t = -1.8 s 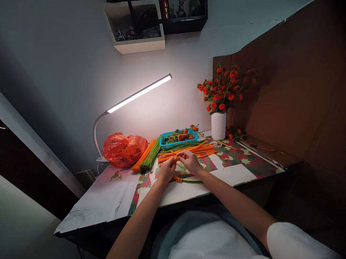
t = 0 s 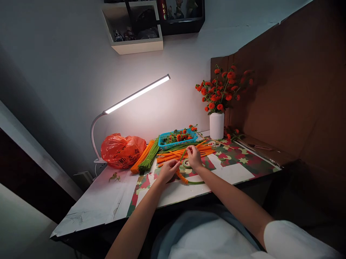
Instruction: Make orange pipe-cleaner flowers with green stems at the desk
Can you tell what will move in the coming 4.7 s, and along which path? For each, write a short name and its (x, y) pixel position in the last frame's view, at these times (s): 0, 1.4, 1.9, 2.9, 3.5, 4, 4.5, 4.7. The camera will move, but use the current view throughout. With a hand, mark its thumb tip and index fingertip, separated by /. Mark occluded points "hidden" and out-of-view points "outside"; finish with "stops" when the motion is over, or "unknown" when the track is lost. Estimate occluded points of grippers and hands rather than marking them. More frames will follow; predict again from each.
orange and green pipe-cleaner flower: (181, 177) (175, 159) (176, 158) (180, 165) (180, 163) (179, 165) (176, 163) (177, 162)
left hand: (181, 163)/(180, 168) (159, 153)/(159, 156) (164, 154)/(165, 156) (177, 160)/(176, 157) (177, 161)/(176, 160) (176, 160)/(175, 159) (173, 158)/(171, 153) (174, 158)/(173, 154)
right hand: (188, 148)/(187, 151) (187, 150)/(188, 153) (185, 148)/(185, 151) (184, 152)/(183, 152) (188, 153)/(181, 151) (186, 157)/(178, 157) (180, 157)/(180, 155) (183, 155)/(179, 154)

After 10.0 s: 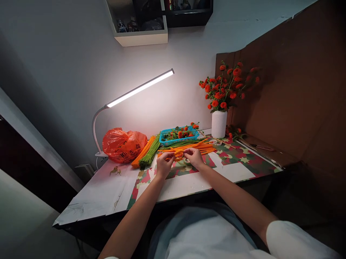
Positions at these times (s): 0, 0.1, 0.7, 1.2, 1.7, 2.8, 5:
left hand: (175, 156)/(175, 154) (175, 156)/(176, 155) (176, 155)/(174, 151) (174, 155)/(175, 154) (167, 150)/(167, 152) (177, 161)/(178, 159) (175, 160)/(174, 162)
right hand: (183, 154)/(183, 153) (184, 154)/(183, 154) (183, 151)/(185, 151) (182, 151)/(187, 151) (182, 153)/(182, 156) (180, 158)/(180, 161) unknown

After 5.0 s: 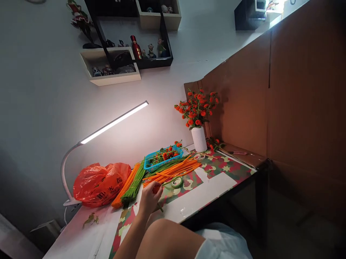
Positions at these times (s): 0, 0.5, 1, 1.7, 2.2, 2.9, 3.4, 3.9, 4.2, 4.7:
orange and green pipe-cleaner flower: (161, 186) (162, 184) (161, 184) (160, 183) (163, 180) (161, 178) (161, 174) (164, 181) (162, 184) (164, 181)

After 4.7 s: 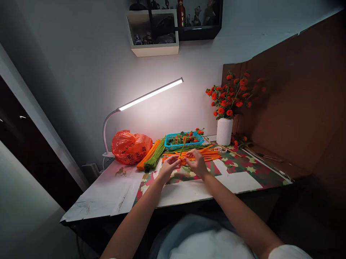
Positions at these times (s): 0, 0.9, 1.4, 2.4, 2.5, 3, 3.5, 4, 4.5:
orange and green pipe-cleaner flower: (182, 161) (180, 163) (181, 165) (180, 166) (181, 165) (179, 158) (176, 164) (181, 169) (180, 167)
left hand: (181, 160)/(180, 158) (180, 159)/(181, 162) (181, 163)/(181, 165) (180, 160)/(181, 164) (181, 161)/(181, 162) (179, 159)/(175, 155) (176, 158)/(179, 158) (181, 162)/(186, 160) (176, 159)/(182, 160)
right hand: (185, 158)/(185, 155) (182, 162)/(180, 163) (182, 162)/(182, 166) (182, 163)/(179, 163) (183, 163)/(180, 163) (181, 162)/(183, 163) (179, 170)/(180, 174) (180, 163)/(177, 168) (182, 161)/(177, 169)

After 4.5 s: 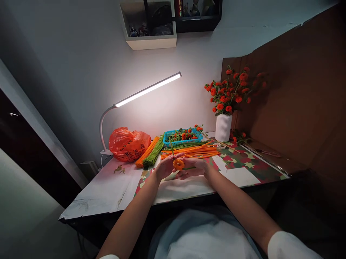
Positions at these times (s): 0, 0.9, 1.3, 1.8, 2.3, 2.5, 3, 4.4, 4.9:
orange and green pipe-cleaner flower: (178, 164) (183, 163) (183, 163) (185, 164) (185, 165) (186, 164) (186, 165) (181, 155) (180, 157)
right hand: (181, 158)/(176, 166) (179, 157)/(177, 159) (178, 157)/(179, 161) (180, 159)/(179, 163) (179, 159)/(179, 162) (180, 160)/(181, 162) (179, 160)/(183, 161) (184, 151)/(186, 153) (181, 154)/(183, 155)

